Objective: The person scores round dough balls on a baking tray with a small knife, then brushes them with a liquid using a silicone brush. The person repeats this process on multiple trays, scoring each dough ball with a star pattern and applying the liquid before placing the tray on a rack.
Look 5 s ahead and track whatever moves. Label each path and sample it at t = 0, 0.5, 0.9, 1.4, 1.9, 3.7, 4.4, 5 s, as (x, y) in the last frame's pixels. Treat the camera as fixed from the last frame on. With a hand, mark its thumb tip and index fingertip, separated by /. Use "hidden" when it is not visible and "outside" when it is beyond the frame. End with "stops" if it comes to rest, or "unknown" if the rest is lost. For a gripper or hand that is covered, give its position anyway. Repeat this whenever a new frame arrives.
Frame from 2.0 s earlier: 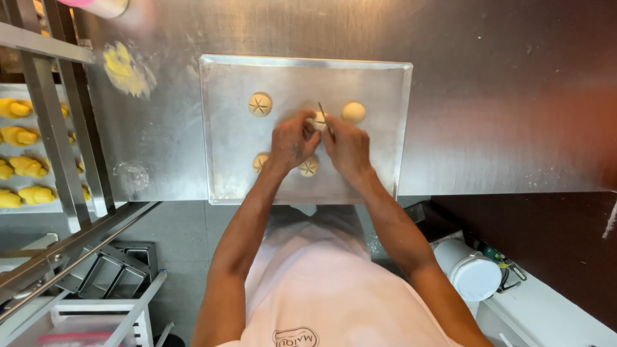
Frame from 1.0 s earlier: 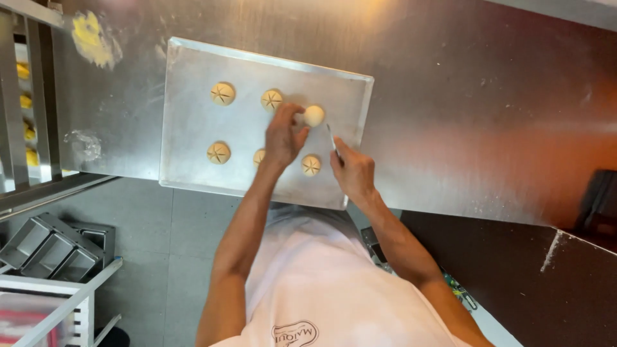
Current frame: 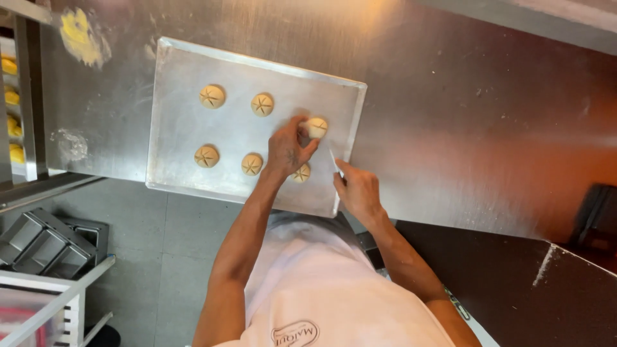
small knife blade: (336, 165) (342, 184) (405, 202) (385, 190) (381, 224) hidden hidden hidden
metal cup with handle: hidden hidden hidden hidden hidden hidden (117, 239) (48, 170)
blue and yellow pastry brush: hidden hidden hidden hidden hidden hidden (95, 251) (44, 160)
round dough ball: (316, 127) (317, 129) (318, 113) (307, 111) stops
left hand: (317, 143)/(307, 120) (310, 140)/(308, 125) (317, 125)/(324, 107) (392, 220)/(383, 199) (390, 254)/(381, 250) (192, 156)/(195, 149) (91, 271)/(115, 270) (31, 211)/(48, 213)
right hand: (337, 177)/(335, 164) (340, 199)/(341, 185) (397, 220)/(409, 211) (389, 226)/(391, 227) (390, 259)/(390, 257) (367, 215)/(372, 210) (124, 248)/(112, 231) (61, 175)/(55, 163)

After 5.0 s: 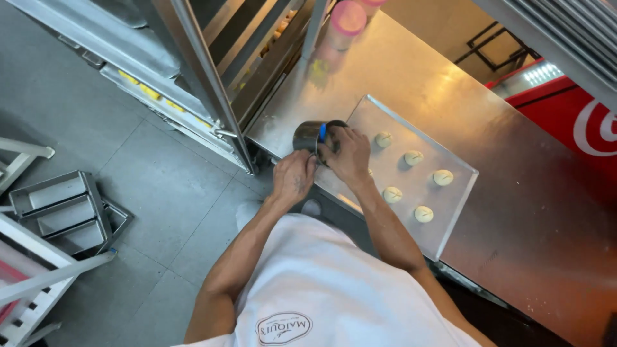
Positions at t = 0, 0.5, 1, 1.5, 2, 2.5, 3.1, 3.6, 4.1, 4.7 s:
metal cup with handle: (316, 140) (319, 110) (320, 114) (320, 110) (330, 121) (305, 109) (304, 114) stops
blue and yellow pastry brush: (323, 133) (367, 118) (373, 135) (409, 143) (381, 127) (422, 146) (495, 187) (452, 173) (367, 174) (439, 204)
left hand: (313, 159)/(308, 166) (299, 121)/(298, 133) (297, 123)/(298, 133) (301, 123)/(301, 132) (313, 142)/(314, 151) (288, 124)/(290, 131) (259, 190)/(257, 185) (220, 241)/(219, 242) (213, 223)/(217, 221) (170, 237)/(178, 248)
right hand: (323, 146)/(329, 137) (366, 113)/(368, 113) (372, 128)/(373, 129) (412, 139)/(408, 140) (386, 120)/(384, 122) (425, 140)/(422, 144) (485, 185)/(483, 189) (449, 171)/(449, 171) (369, 183)/(373, 175) (434, 213)/(439, 210)

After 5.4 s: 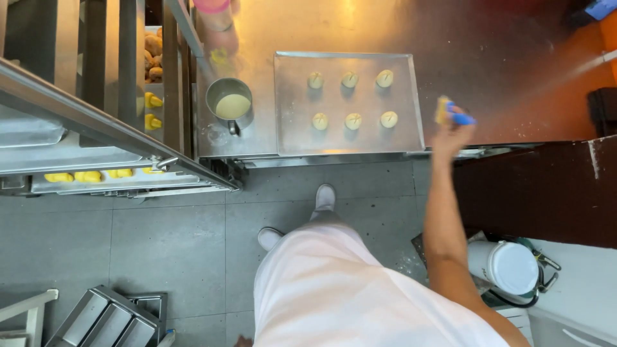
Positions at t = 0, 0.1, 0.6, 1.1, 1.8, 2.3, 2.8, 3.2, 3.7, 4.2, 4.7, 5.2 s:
metal baking tray with six dough balls: (348, 102) (348, 102) (348, 102) (350, 103) (347, 232) (175, 318) outside outside hidden hidden hidden hidden
metal baking tray with fifteen dough balls: hidden hidden outside outside outside outside outside outside (2, 162) (30, 278) (284, 312) (344, 139)
blue and yellow pastry brush: (452, 115) (389, 120) (243, 86) (229, 87) stops
round dough ball: (349, 79) (349, 79) (349, 79) (350, 81) (349, 192) (152, 274) outside hidden hidden hidden hidden hidden
round dough ball: (385, 78) (385, 78) (385, 78) (389, 81) (403, 207) (245, 277) (18, 191) hidden hidden hidden hidden hidden
round dough ball: hidden hidden hidden hidden hidden hidden hidden hidden hidden hidden outside (288, 169)
round dough ball: hidden hidden hidden hidden hidden hidden hidden hidden hidden outside outside (319, 166)
round dough ball: hidden hidden hidden hidden hidden hidden hidden hidden hidden (5, 337) outside (342, 166)
round dough ball: hidden hidden hidden hidden hidden hidden hidden hidden hidden (75, 312) (340, 341) (379, 164)
round dough ball: hidden hidden hidden hidden hidden hidden hidden hidden hidden (127, 291) (360, 324) (404, 165)
round dough ball: hidden hidden hidden hidden hidden hidden hidden hidden hidden outside (211, 339) (290, 134)
round dough ball: hidden hidden hidden hidden hidden hidden hidden hidden hidden outside (261, 323) (320, 132)
round dough ball: hidden hidden hidden hidden hidden hidden hidden hidden hidden (3, 272) (287, 306) (340, 130)
round dough ball: hidden hidden hidden hidden hidden hidden hidden hidden hidden (59, 244) (316, 287) (367, 128)
round dough ball: hidden hidden hidden hidden hidden hidden hidden hidden hidden (115, 234) (360, 278) (400, 130)
round dough ball: hidden hidden hidden hidden hidden hidden hidden hidden hidden (110, 174) (348, 231) (397, 100)
round dough ball: hidden hidden hidden hidden hidden hidden hidden hidden hidden (53, 186) (305, 244) (370, 100)
round dough ball: hidden hidden hidden hidden hidden hidden hidden hidden hidden outside (239, 276) (314, 100)
right hand: (443, 113)/(449, 111) (391, 116)/(396, 112) (249, 81)/(248, 83) (492, 162)/(490, 162) (456, 131)/(451, 129) (359, 187)/(352, 186) (272, 212)/(267, 210) (286, 214)/(281, 207) (313, 223)/(309, 218) (361, 217)/(356, 214) (427, 185)/(420, 181) (436, 216)/(429, 213)

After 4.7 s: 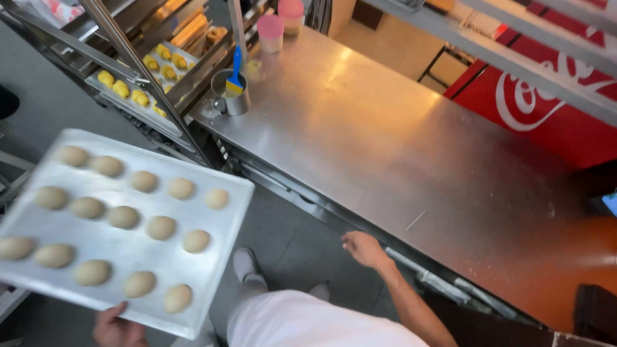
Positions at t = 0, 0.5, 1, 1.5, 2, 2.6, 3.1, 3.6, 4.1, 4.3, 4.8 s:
metal baking tray with fifteen dough balls: (121, 227) (301, 162) (325, 150) (323, 140) stops
round dough ball: (14, 248) (242, 156) (267, 145) (271, 138) stops
round dough ball: (54, 255) (264, 167) (290, 157) (291, 145) (291, 145) (290, 149) stops
round dough ball: (93, 272) (287, 184) (314, 171) (313, 159) (313, 159) (313, 159) (314, 161) stops
round dough ball: (139, 283) (313, 196) (337, 176) (340, 172) (340, 172) (334, 174) stops
round dough ball: (177, 298) (334, 212) (360, 193) (361, 184) stops
round dough ball: (51, 198) (261, 132) (286, 122) (284, 116) stops
round dough ball: (88, 207) (283, 143) (306, 131) (306, 122) (306, 122) (306, 122) (306, 122) (306, 122) (306, 120) (305, 123) (302, 130)
round dough ball: (122, 217) (304, 154) (328, 145) (326, 133) stops
round dough ball: (161, 227) (328, 167) (350, 154) (349, 140) (349, 140) (349, 140) (349, 140) (349, 140) (346, 143) (345, 149) (345, 149)
round dough ball: (196, 241) (348, 179) (369, 158) (370, 153) (370, 153) (370, 153) (368, 153) (368, 162) stops
round dough ball: (217, 199) (362, 157) (381, 136) stops
round dough ball: (180, 188) (341, 145) (359, 126) stops
round dough ball: (108, 166) (296, 121) (318, 110) (316, 103) stops
left hand: (125, 300)/(109, 273) (303, 209)/(302, 202) (325, 197)/(323, 206) (268, 151)/(275, 132) (266, 140)/(273, 128) (290, 154)/(294, 145) (315, 173)/(322, 160) (315, 159)/(328, 141) (305, 130)/(310, 124) (315, 136)/(325, 123) (326, 143)/(335, 132)
right hand: (345, 241)/(342, 236) (338, 278)/(336, 273) (332, 195)/(336, 192) (354, 190)/(356, 177) (349, 183)/(357, 174) (326, 175)/(331, 165) (363, 160)/(362, 148) (353, 155)/(364, 140) (339, 148)/(345, 137) (350, 144)/(356, 131) (374, 139)/(379, 128)

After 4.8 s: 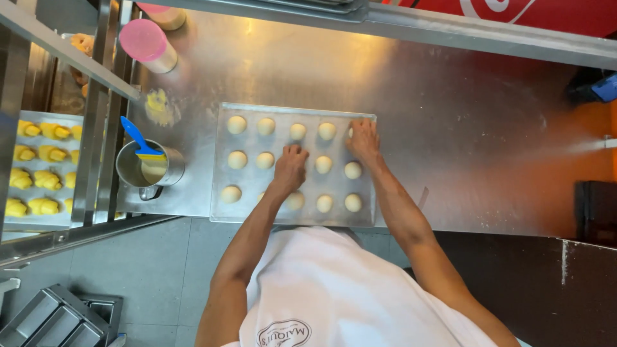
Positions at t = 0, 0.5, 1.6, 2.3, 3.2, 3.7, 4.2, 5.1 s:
small knife blade: (423, 198) (423, 198) (423, 198) (417, 234) (224, 216) (226, 199) (229, 204) hidden
round dough ball: (230, 194) (230, 194) (230, 194) (230, 194) (224, 203) (224, 203) (230, 208) (233, 213)
left hand: (301, 174)/(305, 159) (243, 173)/(241, 159) (268, 138)/(271, 121) (245, 174)/(240, 152) (215, 218)/(208, 205) (220, 214)/(213, 204) (225, 221)/(221, 204) (226, 225)/(225, 205)
right hand: (349, 141)/(350, 125) (316, 140)/(321, 126) (376, 188)/(378, 187) (413, 231)/(409, 237) (224, 227)/(224, 212) (229, 215)/(228, 202) (232, 222)/(232, 208) (257, 264)/(262, 246)

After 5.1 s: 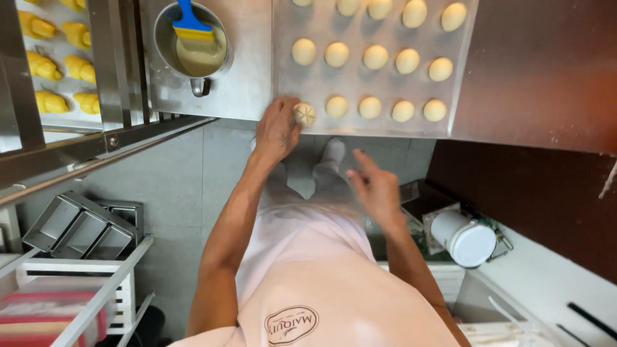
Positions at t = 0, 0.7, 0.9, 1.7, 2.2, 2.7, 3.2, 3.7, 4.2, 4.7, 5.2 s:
small knife blade: hidden (369, 133) (348, 103) (387, 154) (385, 171) (445, 145) (385, 104) (388, 99) (392, 106) (462, 130) (445, 127)
round dough ball: (304, 114) (294, 103) stops
round dough ball: (336, 106) (337, 111) (332, 109) (347, 117) (344, 120) (338, 103) (332, 102) stops
round dough ball: (370, 107) (370, 107) (370, 107) (370, 107) (370, 107) (370, 107) (366, 110) (372, 111) (375, 115) (386, 118) (375, 107)
left hand: (298, 128)/(299, 103) (335, 127)/(333, 110) (336, 122)/(333, 108) (352, 132)/(340, 109) (342, 129)/(338, 113) (346, 117)/(343, 99) (372, 123)/(370, 108) (378, 127)/(372, 107) (377, 128)/(372, 111) (387, 134)/(389, 105) (406, 127)/(406, 109)
right hand: (351, 173)/(355, 153) (363, 142)/(362, 132) (345, 117)/(344, 105) (381, 162)/(378, 149) (385, 175)/(381, 165) (431, 157)/(434, 142) (379, 116)/(377, 103) (385, 120)/(382, 109) (386, 124)/(384, 113) (448, 146)/(453, 135) (427, 132)/(428, 121)

